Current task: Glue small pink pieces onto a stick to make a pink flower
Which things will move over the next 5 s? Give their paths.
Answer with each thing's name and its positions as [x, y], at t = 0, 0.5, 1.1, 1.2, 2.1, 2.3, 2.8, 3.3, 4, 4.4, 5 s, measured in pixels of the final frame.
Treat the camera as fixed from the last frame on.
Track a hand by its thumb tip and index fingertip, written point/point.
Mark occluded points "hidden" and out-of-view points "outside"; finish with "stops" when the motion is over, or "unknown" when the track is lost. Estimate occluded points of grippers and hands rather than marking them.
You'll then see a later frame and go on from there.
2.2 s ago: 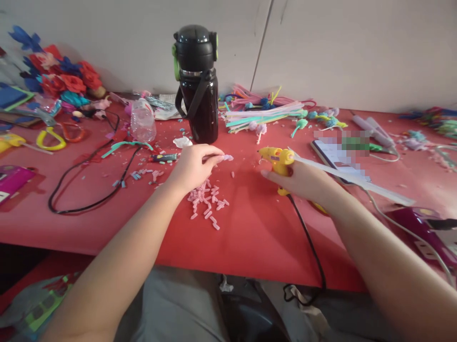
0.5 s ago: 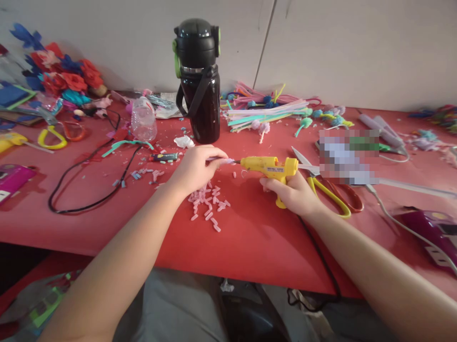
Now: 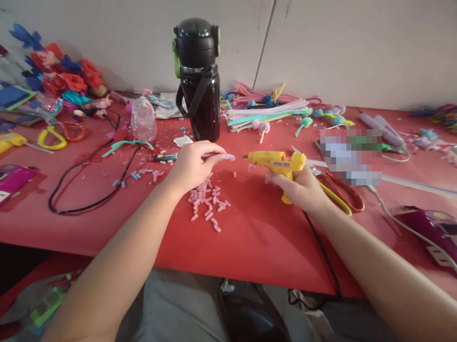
stick with pink flower head: [228, 157] [225, 156] [224, 156] [225, 156] [225, 154] [229, 153] [232, 148] [240, 151] [245, 154] [242, 150] [244, 154]
small pink piece: hidden hidden hidden hidden [224, 187] [232, 183] [233, 179] [243, 161] stops
left hand: [229, 155]/[228, 156] [227, 154]/[226, 156] [222, 155]/[225, 156] [222, 155]/[225, 156] [222, 155]/[224, 155] [225, 156]/[226, 151] [234, 150]/[227, 158] [242, 153]/[230, 166] [244, 159]/[234, 168] [241, 156]/[234, 166] [244, 157]/[234, 169]

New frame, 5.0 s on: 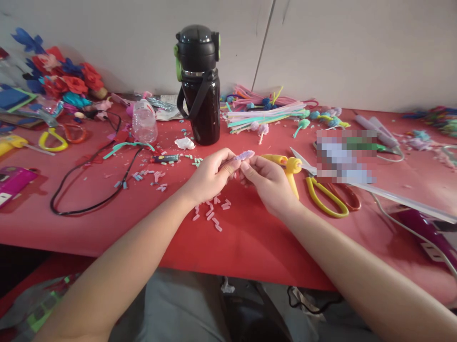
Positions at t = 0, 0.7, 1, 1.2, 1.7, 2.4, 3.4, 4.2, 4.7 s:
stick with pink flower head: [245, 155] [234, 167] [233, 166] [232, 166] [232, 166] [230, 167] [228, 168] [229, 167] [229, 160]
small pink piece: [243, 162] [241, 166] [241, 166] [240, 166] [239, 167] [236, 168] hidden hidden hidden
left hand: [245, 158]/[234, 169] [228, 167]/[226, 172] [227, 167]/[226, 172] [226, 166]/[226, 171] [225, 165]/[224, 171] [224, 166]/[223, 172] [226, 167]/[222, 174] [225, 165]/[226, 168] [223, 161]/[225, 162]
right hand: [241, 162]/[242, 172] [245, 164]/[245, 168] [244, 165]/[244, 171] [244, 165]/[244, 171] [245, 165]/[243, 167] [247, 171]/[236, 171] [239, 175]/[236, 172] [240, 177]/[242, 172] [233, 181]/[239, 186]

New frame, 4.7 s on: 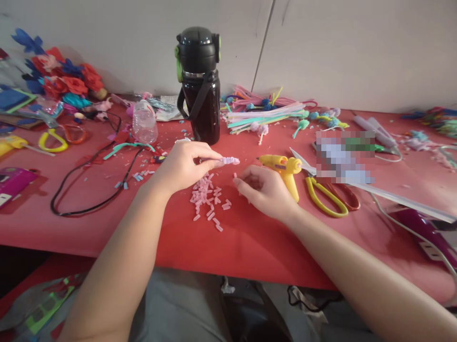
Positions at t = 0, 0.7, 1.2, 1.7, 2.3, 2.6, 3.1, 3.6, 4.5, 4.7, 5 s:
yellow hot glue gun: [286, 167] [286, 167] [282, 169] [273, 168] [273, 167] [272, 167] [273, 167] [273, 168] [283, 165] [287, 162] [289, 164]
stick with pink flower head: [230, 161] [225, 155] [224, 158] [224, 161] [227, 162] [227, 163] [227, 163] [227, 163] [221, 151] [220, 149] [215, 149]
left hand: [224, 161]/[225, 162] [222, 158]/[222, 157] [221, 162]/[218, 160] [219, 165]/[216, 166] [220, 165]/[219, 167] [221, 165]/[219, 167] [220, 165]/[219, 167] [220, 165]/[220, 167] [215, 156]/[213, 153] [215, 156]/[215, 144] [209, 152]/[212, 152]
right hand: [234, 181]/[239, 186] [249, 215]/[272, 222] [270, 179]/[282, 185] [258, 177]/[259, 183] [258, 175]/[262, 188] [258, 175]/[263, 189] [258, 176]/[267, 190] [258, 176]/[268, 190] [267, 173]/[273, 181] [272, 169]/[280, 177] [272, 176]/[294, 183]

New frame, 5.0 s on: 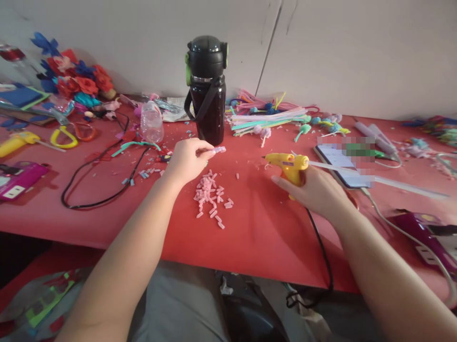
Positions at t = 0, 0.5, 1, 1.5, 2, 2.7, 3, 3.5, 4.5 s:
stick with pink flower head: [219, 149] [220, 149] [223, 154] [223, 152] [228, 148] [237, 156] [238, 157] [232, 160] [233, 155]
small pink piece: hidden hidden hidden [216, 183] [230, 169] [240, 162] [240, 163] [241, 160] [243, 156]
left hand: [213, 153]/[216, 152] [217, 155]/[219, 151] [219, 158]/[219, 154] [223, 155]/[219, 156] [232, 158]/[226, 160] [238, 161]/[233, 169] [244, 162]/[232, 172] [228, 148]/[220, 164] [227, 153]/[223, 160]
right hand: [273, 177]/[294, 185] [238, 208]/[240, 214] [213, 193]/[209, 193] [220, 185]/[218, 187] [229, 169]/[234, 172] [237, 160]/[237, 167] [236, 160]/[237, 170] [242, 155]/[246, 165] [242, 154]/[245, 162]

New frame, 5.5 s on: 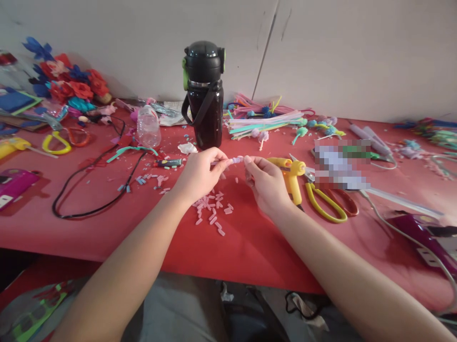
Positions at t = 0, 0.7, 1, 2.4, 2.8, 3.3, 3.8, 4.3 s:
stick with pink flower head: [236, 160] [234, 158] [232, 159] [232, 162] [233, 157] [229, 151] [231, 157] [231, 166]
left hand: [232, 160]/[226, 165] [231, 158]/[226, 165] [227, 158]/[223, 165] [225, 160]/[223, 164] [225, 157]/[225, 158] [223, 150]/[219, 165] [227, 154]/[216, 168] [225, 160]/[210, 170]
right hand: [244, 155]/[247, 166] [248, 157]/[249, 163] [247, 163]/[242, 163] [245, 166]/[241, 168] [242, 167]/[241, 171] [246, 162]/[246, 165] [250, 162]/[245, 166] [244, 166]/[238, 168]

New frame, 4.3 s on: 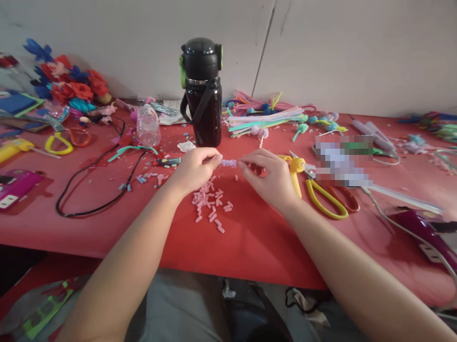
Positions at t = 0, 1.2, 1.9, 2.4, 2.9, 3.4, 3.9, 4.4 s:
yellow hot glue gun: [292, 167] [292, 167] [292, 167] [292, 167] [274, 153] [268, 167] stops
left hand: [223, 157]/[209, 168] [221, 161]/[213, 172] [215, 155]/[204, 166] stops
right hand: [243, 163]/[237, 165] [242, 170]/[236, 173] [243, 171]/[237, 176] [289, 222]/[322, 226] [262, 170]/[263, 172] [255, 178]/[263, 188] stops

